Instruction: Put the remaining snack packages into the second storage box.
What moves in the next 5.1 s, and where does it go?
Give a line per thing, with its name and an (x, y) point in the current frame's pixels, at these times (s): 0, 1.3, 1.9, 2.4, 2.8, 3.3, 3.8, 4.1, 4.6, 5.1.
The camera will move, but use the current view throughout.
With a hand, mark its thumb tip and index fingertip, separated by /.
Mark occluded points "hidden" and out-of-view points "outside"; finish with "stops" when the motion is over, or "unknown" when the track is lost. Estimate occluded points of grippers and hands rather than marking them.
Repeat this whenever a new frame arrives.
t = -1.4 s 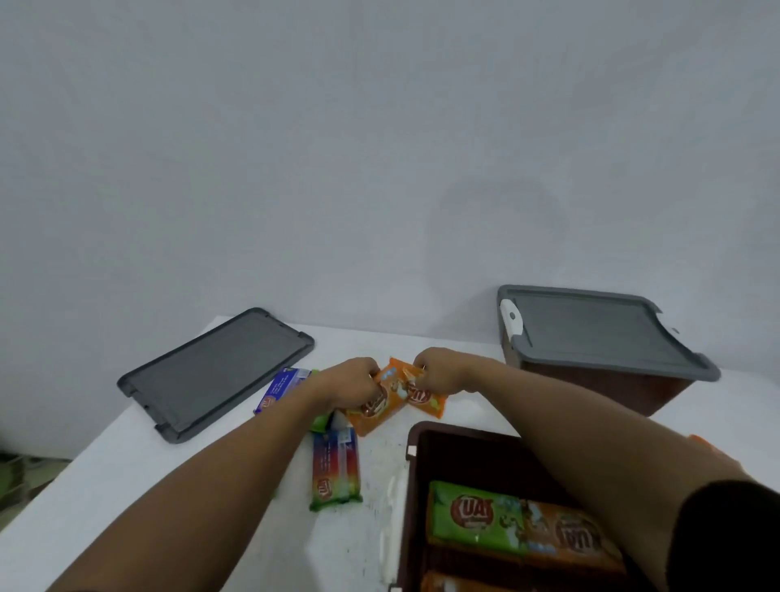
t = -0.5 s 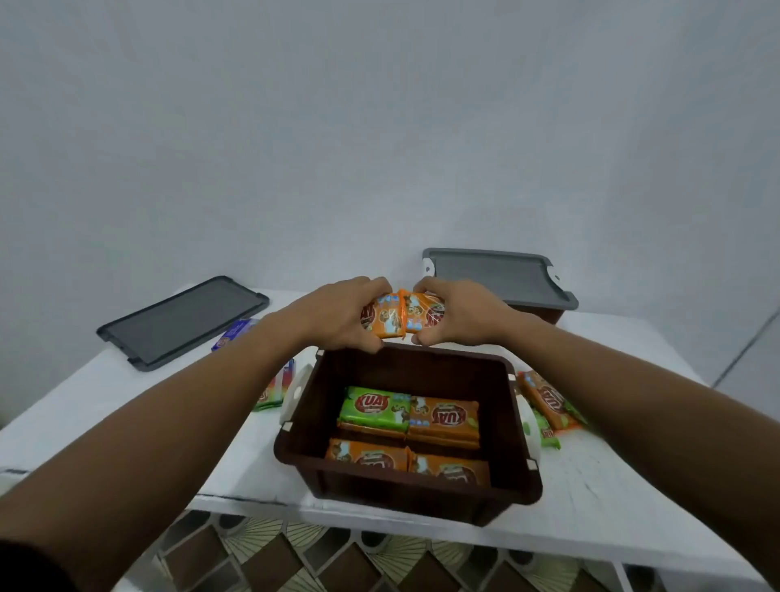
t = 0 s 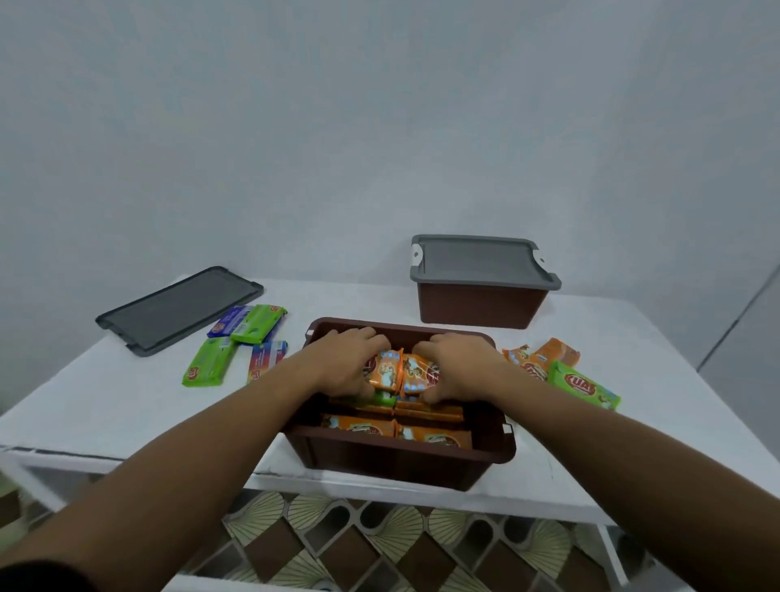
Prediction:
orange snack pack: (420, 373) (416, 385) (410, 386) (423, 383) stops
green snack pack: (210, 361) (210, 361) (210, 361) (210, 361) (210, 361) (210, 361) (204, 372) (191, 342) (221, 301) (315, 322)
green snack pack: (258, 323) (258, 323) (258, 323) (258, 323) (258, 323) (245, 321) (258, 336) (277, 322) (302, 292) (393, 325)
left hand: (377, 394)/(389, 347) (376, 385)/(378, 374) (376, 378)/(382, 374) (310, 314)/(311, 316) (250, 297)/(244, 300) (203, 338)/(200, 336) (234, 359)/(219, 344) (215, 331)/(211, 328) (252, 300)/(254, 288) (324, 328)/(337, 316)
right hand: (415, 396)/(411, 352) (419, 389)/(411, 370) (403, 379)/(395, 375) (319, 313)/(316, 315) (268, 300)/(269, 303) (244, 319)/(260, 316) (228, 328)/(268, 303) (259, 306)/(266, 305) (283, 282)/(291, 286) (372, 317)/(376, 318)

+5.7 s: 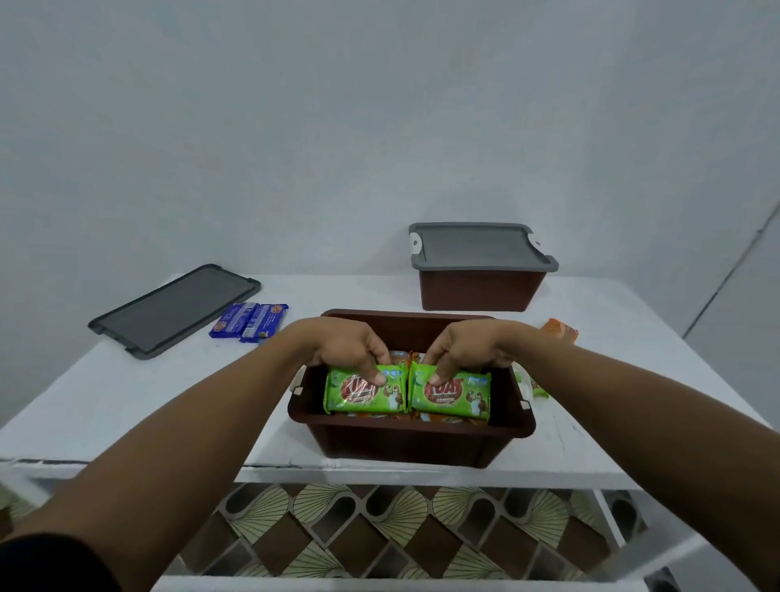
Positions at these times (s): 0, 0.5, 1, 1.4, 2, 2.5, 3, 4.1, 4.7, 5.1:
green snack pack: (366, 389) (373, 408) stops
green snack pack: (450, 392) (452, 411) (449, 415) stops
blue snack pack: (234, 320) (234, 320) (234, 320) (234, 320) (234, 320) (234, 320) (230, 326) (296, 280) (392, 346) (399, 356)
rainbow snack pack: (273, 357) (273, 357) (273, 357) (273, 357) (273, 357) (273, 357) (279, 368) (346, 281) (423, 348) (431, 360)
left hand: (382, 383)/(388, 383) (394, 406)/(399, 402) (376, 420)/(401, 412) (395, 341)/(405, 340) (312, 253)/(295, 267) (248, 298)/(244, 296) (252, 318)/(228, 311) (306, 302)/(317, 277) (395, 373)/(407, 324) (400, 377)/(406, 332)
right hand: (435, 385)/(425, 382) (434, 408)/(427, 403) (435, 418)/(432, 422) (408, 344)/(403, 345) (318, 279)/(332, 275) (263, 341)/(279, 328) (247, 365)/(283, 346) (335, 305)/(336, 280) (422, 377)/(404, 336) (427, 382)/(414, 335)

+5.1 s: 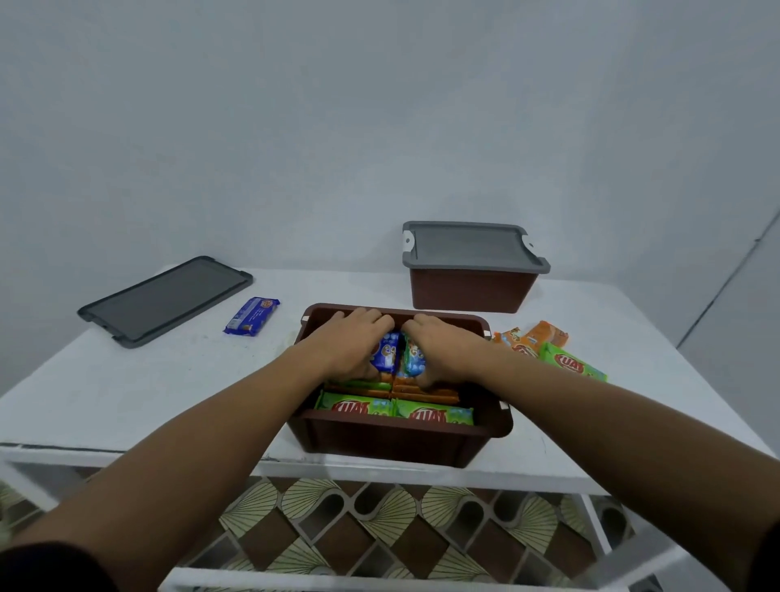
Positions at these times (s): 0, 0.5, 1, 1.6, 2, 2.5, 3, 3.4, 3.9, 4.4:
blue snack pack: (384, 353) (379, 358) (375, 357) (363, 352) stops
rainbow snack pack: (416, 358) (420, 365) (416, 360) (431, 363) stops
blue snack pack: (252, 315) (252, 315) (252, 315) (252, 315) (252, 315) (255, 320) (324, 295) (361, 280) (420, 292) (432, 290)
orange snack pack: (525, 354) (525, 354) (525, 354) (525, 354) (525, 354) (525, 354) (525, 354) (525, 354) (523, 358) (511, 329)
left hand: (383, 373)/(391, 329) (370, 383)/(373, 349) (370, 380)/(360, 356) (348, 290)/(350, 293) (302, 283)/(300, 288) (274, 337)/(261, 301) (327, 299)/(326, 290) (378, 292)/(376, 281) (435, 301)/(434, 295) (447, 298)/(443, 291)
right hand: (410, 380)/(400, 332) (424, 379)/(415, 350) (411, 377)/(408, 350) (360, 292)/(359, 292) (324, 301)/(340, 309) (359, 330)/(370, 342) (408, 322)/(405, 327) (461, 323)/(452, 320) (503, 352)/(528, 333) (493, 333)/(505, 307)

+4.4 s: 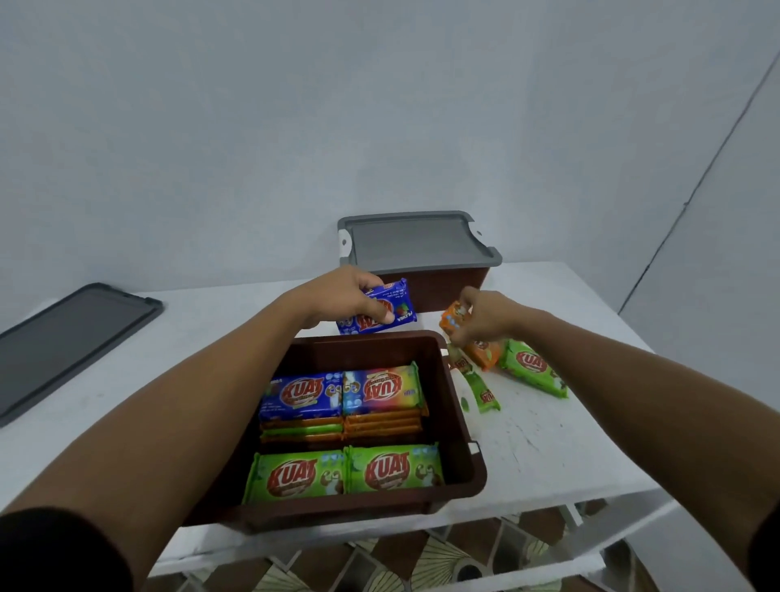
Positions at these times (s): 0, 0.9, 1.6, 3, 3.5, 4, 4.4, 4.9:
blue snack pack: (377, 309) (270, 424) (283, 471) (291, 471) stops
orange snack pack: (469, 332) (373, 420) (370, 465) (386, 467) stops
green snack pack: (479, 388) (479, 388) (479, 388) (479, 388) (479, 388) (465, 408) (487, 361) (473, 304)
green snack pack: (534, 366) (534, 366) (534, 366) (534, 366) (534, 366) (525, 367) (530, 354) (532, 308)
left hand: (395, 314)/(391, 305) (287, 421)/(300, 415) (308, 462)/(308, 456) (432, 348)/(430, 350) (493, 350)/(498, 355) (477, 426)/(459, 377) (508, 380)/(490, 340) (485, 336)/(482, 286)
right hand: (451, 343)/(460, 310) (360, 443)/(334, 399) (350, 487)/(338, 444) (466, 345)/(464, 344) (527, 349)/(525, 345) (531, 393)/(520, 342) (536, 378)/(534, 343) (532, 344)/(535, 294)

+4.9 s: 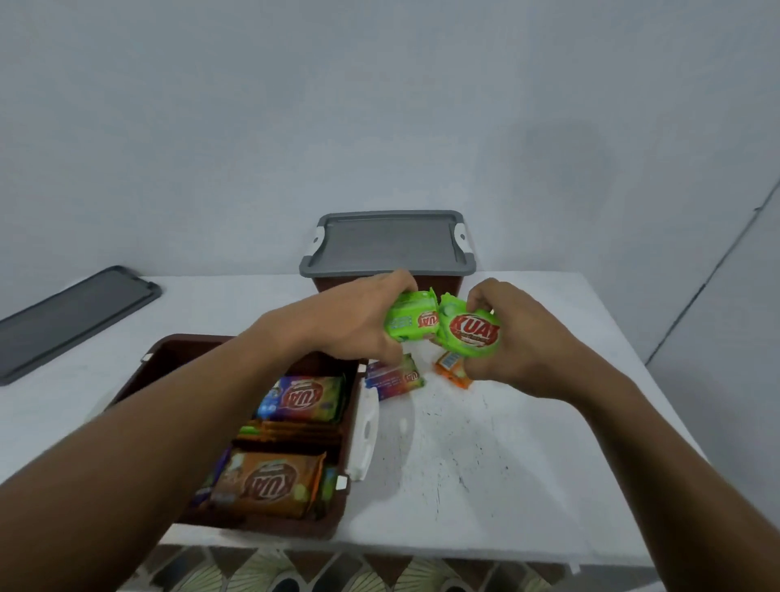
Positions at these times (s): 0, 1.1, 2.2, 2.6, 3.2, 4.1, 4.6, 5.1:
green snack pack: (408, 317) (203, 387) (234, 387) stops
green snack pack: (470, 328) (288, 392) (303, 387) (312, 389) stops
rainbow snack pack: (394, 377) (394, 377) (394, 377) (394, 377) (394, 377) (394, 384) (403, 340) (356, 316)
orange snack pack: (453, 367) (453, 367) (453, 367) (453, 367) (453, 367) (461, 365) (469, 346) (435, 320)
left hand: (405, 356)/(416, 299) (211, 380)/(222, 369) (215, 401)/(227, 387) (228, 350)/(233, 350) (368, 325)/(363, 329) (403, 400)/(399, 369) (419, 345)/(421, 331) (372, 300)/(377, 292)
right hand: (458, 371)/(467, 314) (280, 422)/(271, 386) (274, 410)/(285, 379) (282, 377)/(286, 356) (440, 329)/(434, 322) (475, 377)/(459, 358) (454, 349)/(450, 333) (424, 309)/(411, 299)

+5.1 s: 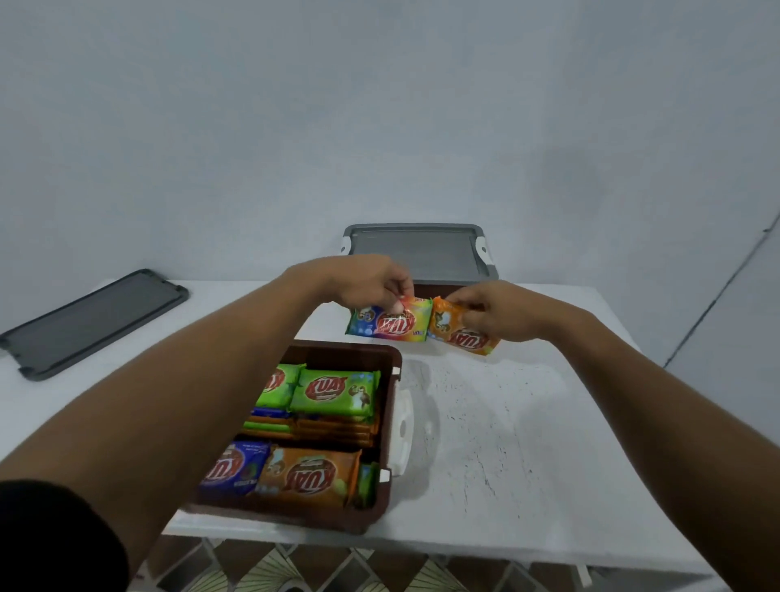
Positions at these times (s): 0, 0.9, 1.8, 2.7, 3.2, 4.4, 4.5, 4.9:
rainbow snack pack: (390, 321) (213, 407) (211, 459) (215, 460) (219, 459) (188, 462) (188, 462) hidden
orange snack pack: (464, 327) (319, 410) (308, 467) (305, 470) (300, 473) (276, 476) (276, 476) hidden
left hand: (404, 306)/(408, 299) (244, 383)/(257, 376) (239, 464)/(253, 445) (247, 467)/(247, 462) (265, 461)/(275, 452) (140, 278)/(131, 280) (126, 275)/(117, 277) (30, 302)/(38, 299)
right hand: (454, 316)/(439, 307) (318, 376)/(305, 378) (269, 465)/(318, 458) (284, 479)/(318, 467) (252, 446)/(309, 457) (142, 288)/(154, 287) (132, 281)/(140, 281) (136, 267)/(130, 269)

